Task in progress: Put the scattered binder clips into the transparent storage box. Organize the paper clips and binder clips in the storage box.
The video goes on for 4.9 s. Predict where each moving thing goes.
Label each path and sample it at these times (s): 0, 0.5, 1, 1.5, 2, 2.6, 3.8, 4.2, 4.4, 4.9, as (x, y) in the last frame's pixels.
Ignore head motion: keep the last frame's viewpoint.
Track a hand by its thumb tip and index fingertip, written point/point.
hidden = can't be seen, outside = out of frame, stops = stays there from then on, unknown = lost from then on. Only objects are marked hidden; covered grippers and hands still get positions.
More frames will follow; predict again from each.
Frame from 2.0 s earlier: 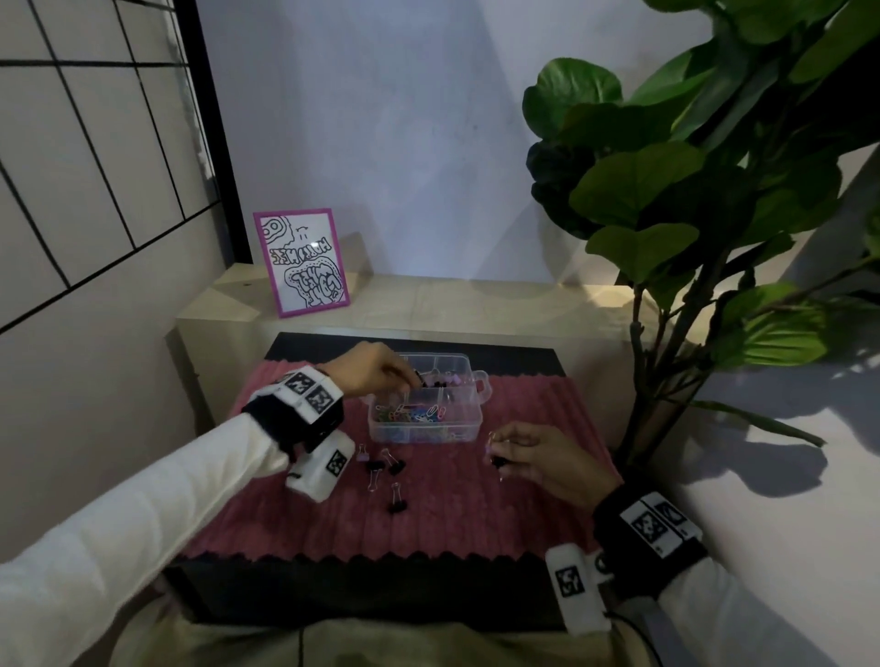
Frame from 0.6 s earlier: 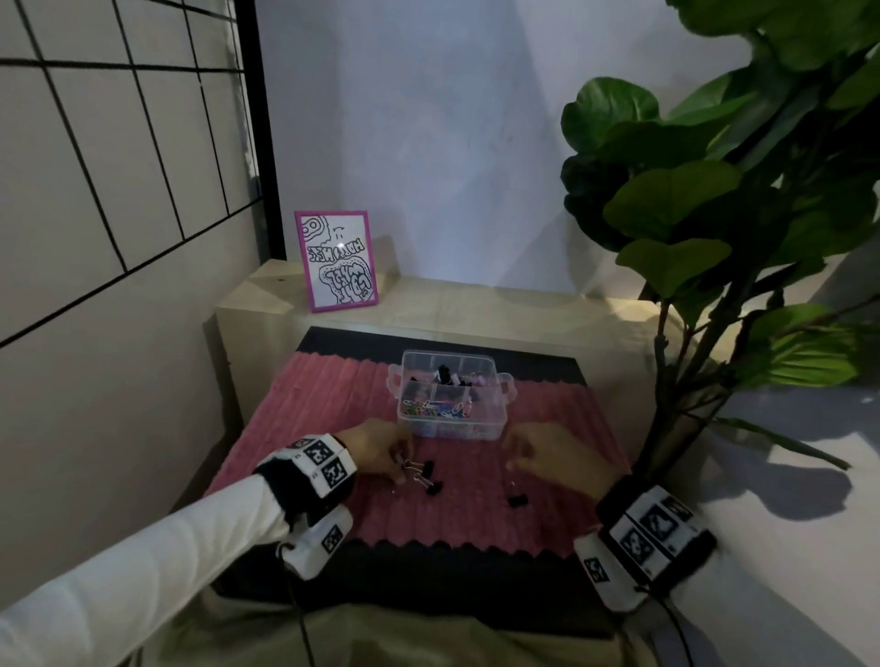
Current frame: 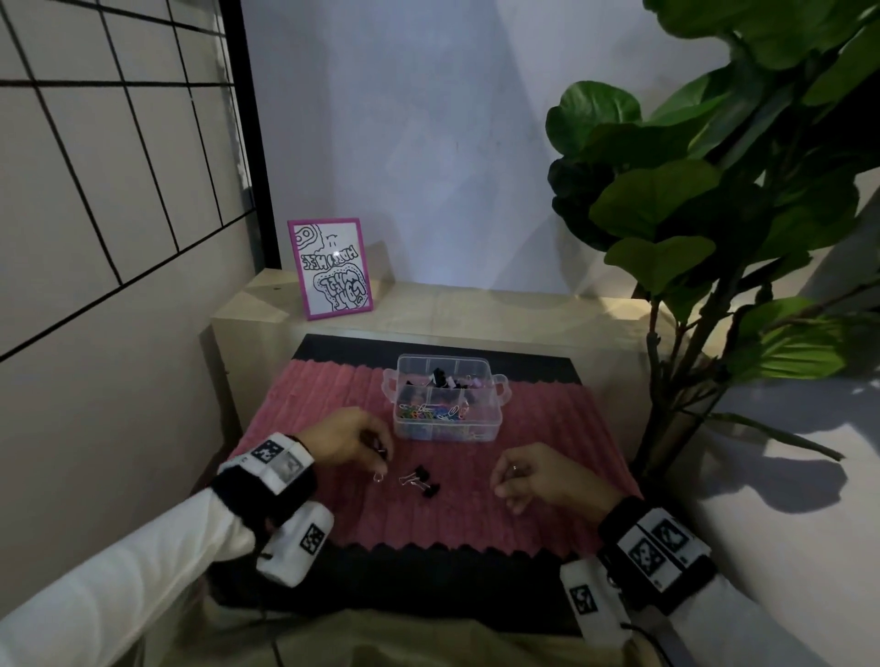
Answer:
black binder clip: (380, 451) (430, 359) hidden hidden hidden hidden hidden hidden hidden hidden
black binder clip: (430, 490) (430, 490) (430, 490) (389, 482) (350, 475) (359, 391) hidden hidden hidden hidden
black binder clip: (512, 472) (506, 486) (477, 369) hidden hidden hidden hidden hidden hidden hidden
left hand: (385, 472)/(391, 462) (423, 364)/(434, 360) (427, 468)/(435, 450) (439, 491)/(433, 468) (354, 463)/(363, 467) (376, 383)/(373, 386) (408, 368)/(431, 352) (397, 387)/(402, 362) (393, 402)/(404, 361) (392, 410)/(388, 385)
right hand: (495, 492)/(496, 489) (510, 481)/(490, 473) (475, 364)/(470, 363) (513, 468)/(530, 441) (386, 498)/(419, 449) (299, 508)/(298, 463) (470, 484)/(460, 467) (505, 428)/(501, 422) (498, 413)/(494, 413) (493, 424)/(490, 425)

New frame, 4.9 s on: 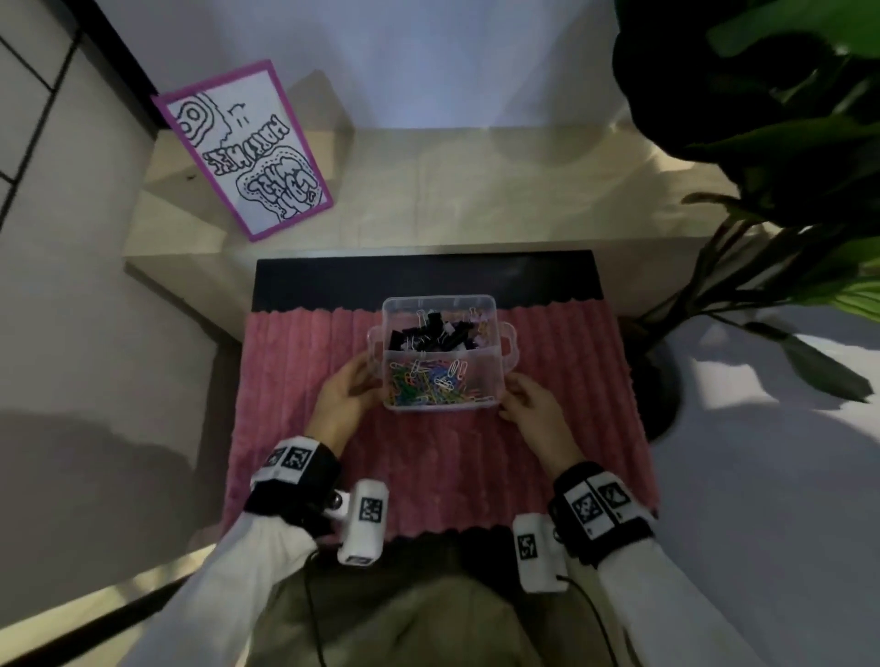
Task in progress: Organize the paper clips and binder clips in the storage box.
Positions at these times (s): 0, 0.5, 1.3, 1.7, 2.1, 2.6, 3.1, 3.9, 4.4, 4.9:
transparent storage box: (441, 353) (442, 428) stops
left hand: (386, 397)/(375, 352) (383, 474)/(374, 427) (383, 472)/(380, 432) (384, 468)/(381, 429) (382, 464)/(378, 426) (381, 466)/(378, 427) (381, 466)/(377, 423) (383, 467)/(377, 424) (384, 466)/(379, 426) (389, 460)/(379, 421)
right hand: (499, 391)/(496, 379) (522, 463)/(520, 438) (437, 495)/(410, 464) (444, 498)/(429, 466) (438, 475)/(424, 450) (450, 424)/(422, 421) (484, 430)/(473, 429) (494, 421)/(480, 390) (473, 473)/(461, 444) (477, 398)/(474, 401)

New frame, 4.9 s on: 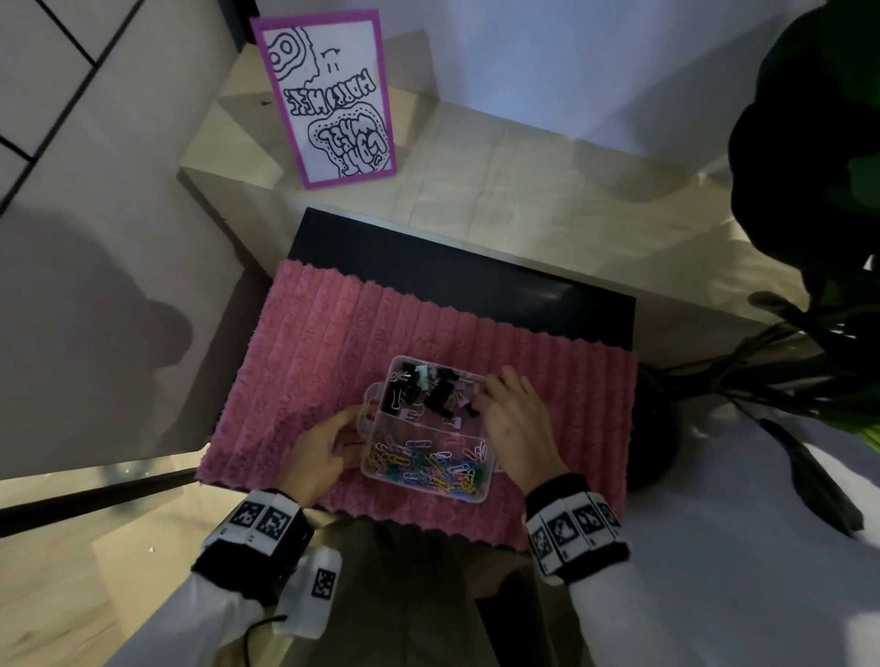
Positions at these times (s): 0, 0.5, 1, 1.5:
left hand: (378, 445)/(379, 405) (372, 445)/(375, 407) (373, 425)/(376, 413) (361, 423)/(381, 392)
right hand: (478, 412)/(474, 414) (481, 441)/(475, 402) (504, 420)/(497, 425) (534, 436)/(523, 422)

